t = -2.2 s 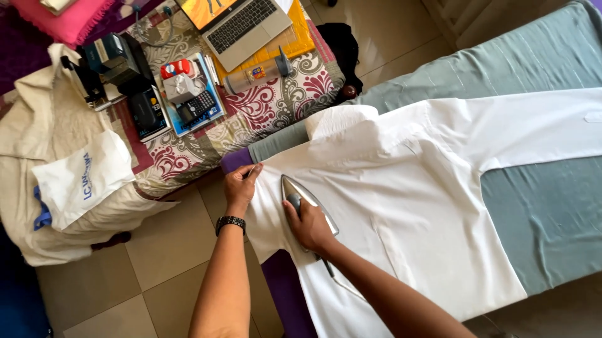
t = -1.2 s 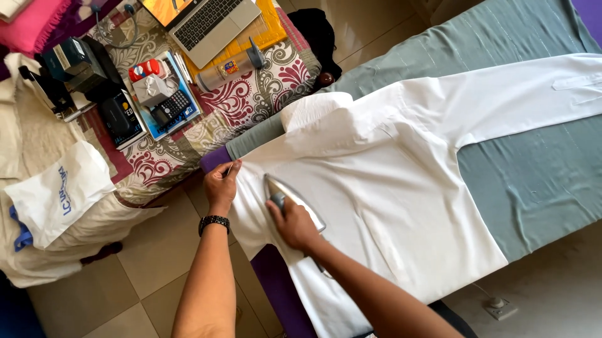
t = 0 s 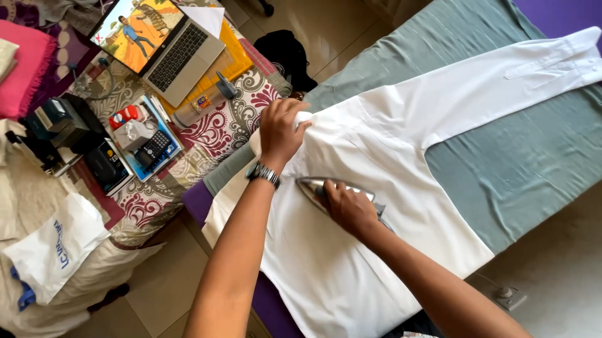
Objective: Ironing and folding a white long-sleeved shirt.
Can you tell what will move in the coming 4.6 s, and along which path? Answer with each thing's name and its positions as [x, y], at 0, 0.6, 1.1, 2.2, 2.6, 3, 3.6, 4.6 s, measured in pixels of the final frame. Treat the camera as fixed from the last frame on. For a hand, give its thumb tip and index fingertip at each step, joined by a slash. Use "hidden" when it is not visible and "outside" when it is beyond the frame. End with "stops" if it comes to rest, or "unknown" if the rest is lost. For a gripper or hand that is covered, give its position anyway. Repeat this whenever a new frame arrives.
white long-sleeved shirt: [353, 221] [354, 209] [348, 206] [340, 227] [346, 229] [344, 226] [344, 219] [344, 219]
clothes iron: [337, 195] [298, 220] [255, 243] [357, 307] [360, 311] [344, 332] [312, 328] [251, 239]
left hand: [308, 127]/[303, 114] [222, 186]/[223, 188] [220, 189]/[219, 192] [301, 302]/[293, 286] outside outside [243, 269]/[248, 272] [212, 201]/[211, 210]
right hand: [319, 200]/[332, 190] [281, 210]/[289, 227] [231, 241]/[250, 255] [354, 302]/[354, 318] [348, 306]/[358, 314] outside [294, 329]/[308, 331] [229, 238]/[249, 238]

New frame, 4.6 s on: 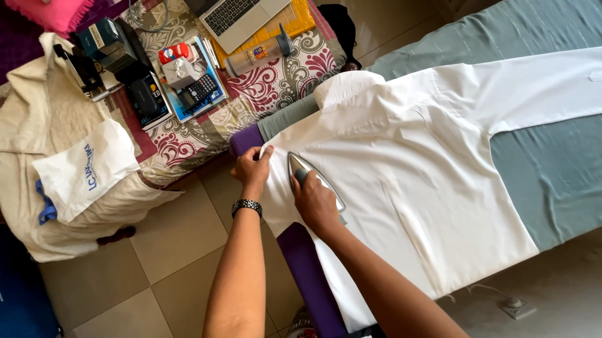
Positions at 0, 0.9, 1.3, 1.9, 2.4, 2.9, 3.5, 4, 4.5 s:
white long-sleeved shirt: [400, 188] [400, 181] [390, 177] [384, 181] [397, 177] stops
clothes iron: [314, 186] [335, 180] [357, 204] [422, 275] [434, 168] [485, 223] [540, 238] outside outside
left hand: [272, 146]/[267, 155] [269, 145]/[266, 151] [270, 142]/[266, 148] [279, 146]/[267, 146] [402, 232]/[377, 204] [408, 227]/[386, 199] [506, 144]/[498, 127] [570, 154]/[569, 129] [591, 139]/[589, 115]
right hand: [294, 180]/[310, 185] [324, 172]/[338, 175] [348, 202]/[358, 203] [407, 280]/[422, 276] [435, 151]/[447, 158] [485, 210]/[499, 216] [534, 233]/[547, 239] outside outside

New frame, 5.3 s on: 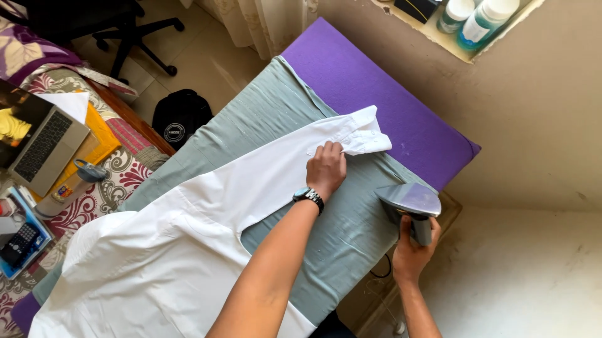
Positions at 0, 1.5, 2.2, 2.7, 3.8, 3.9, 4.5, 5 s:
white long-sleeved shirt: [169, 277] [173, 331] [193, 310] [179, 318] [181, 304] [177, 307] [177, 295] [183, 295]
left hand: [341, 158]/[339, 153] [151, 318]/[182, 291] outside outside outside outside outside outside
right hand: [405, 220]/[420, 214] outside [313, 310]/[324, 297] outside/[306, 323] outside outside outside outside

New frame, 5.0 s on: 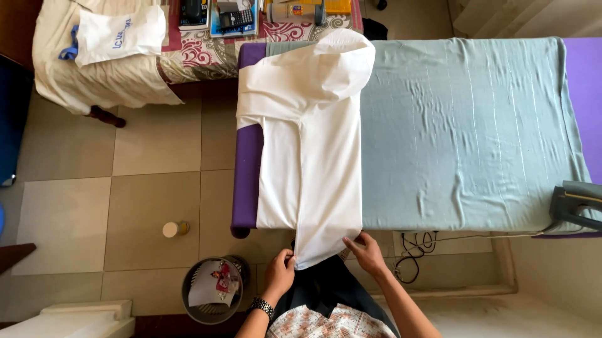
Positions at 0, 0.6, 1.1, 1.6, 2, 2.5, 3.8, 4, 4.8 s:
white long-sleeved shirt: [309, 141] [306, 143] [310, 143] [306, 143] [310, 138] [312, 133] [310, 151] [308, 151] [290, 137]
left hand: [294, 256]/[293, 256] [287, 184]/[283, 183] [313, 84]/[300, 86] [359, 42]/[353, 46] [369, 41]/[359, 41] [371, 38]/[365, 38] [222, 123]/[233, 138] [228, 123]/[239, 131] [272, 171]/[276, 167]
right hand: [346, 241]/[351, 236] [346, 258]/[354, 252] [342, 242]/[348, 242] [340, 255]/[342, 266] [341, 261]/[345, 264] [347, 253]/[351, 254] [346, 253]/[349, 251] [341, 246]/[344, 245] [362, 215]/[350, 213]

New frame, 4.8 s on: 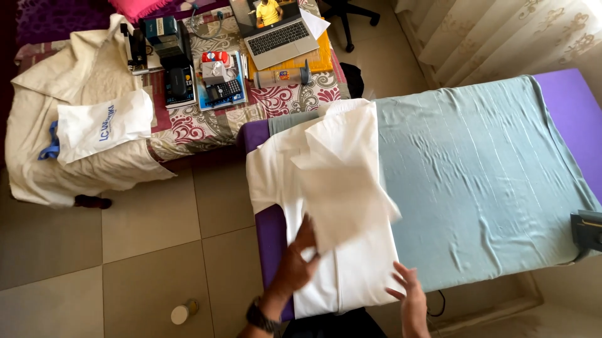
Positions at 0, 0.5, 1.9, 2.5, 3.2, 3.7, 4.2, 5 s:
white long-sleeved shirt: [329, 207] [336, 214] [339, 208] [336, 195] [329, 189] [333, 195] [335, 201] [333, 206]
left hand: [319, 246]/[321, 240] [340, 287]/[331, 282] [347, 260]/[345, 268] [328, 201]/[328, 199] [329, 226]/[323, 224] [348, 287]/[340, 289] [347, 305]/[342, 304] [346, 309]/[340, 316]
right hand: [413, 271]/[394, 267] [376, 289]/[383, 279] [416, 276]/[414, 277] [384, 138]/[389, 140] [389, 187]/[390, 191] [395, 287]/[399, 288] [397, 303]/[397, 305] [398, 305]/[403, 310]

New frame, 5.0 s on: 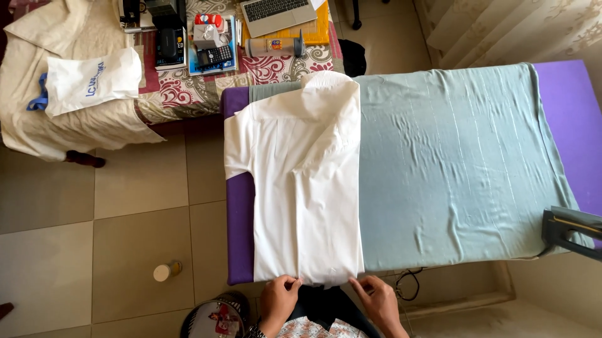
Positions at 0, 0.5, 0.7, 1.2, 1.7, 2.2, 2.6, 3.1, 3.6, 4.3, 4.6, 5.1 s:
white long-sleeved shirt: [303, 178] [304, 177] [305, 178] [299, 177] [304, 176] [292, 165] [291, 167] [295, 177] [302, 180] [309, 173] [320, 175] [327, 180]
left hand: [302, 278]/[296, 285] [307, 253]/[292, 243] [303, 250]/[296, 250] [225, 200]/[221, 209] [176, 171]/[186, 168] [201, 143]/[204, 137] [261, 166]/[234, 136] [208, 161]/[226, 154] [272, 180]/[262, 150] [271, 260]/[259, 255] [301, 280]/[294, 274] [314, 293]/[307, 287]
right hand: [354, 280]/[359, 285] [355, 170]/[361, 168] [344, 181]/[355, 168] [325, 253]/[335, 230] [332, 254]/[344, 231] [229, 175]/[246, 135] [216, 148]/[211, 119] [250, 176]/[236, 154] [263, 142]/[266, 135] outside outside [535, 111]/[520, 97]

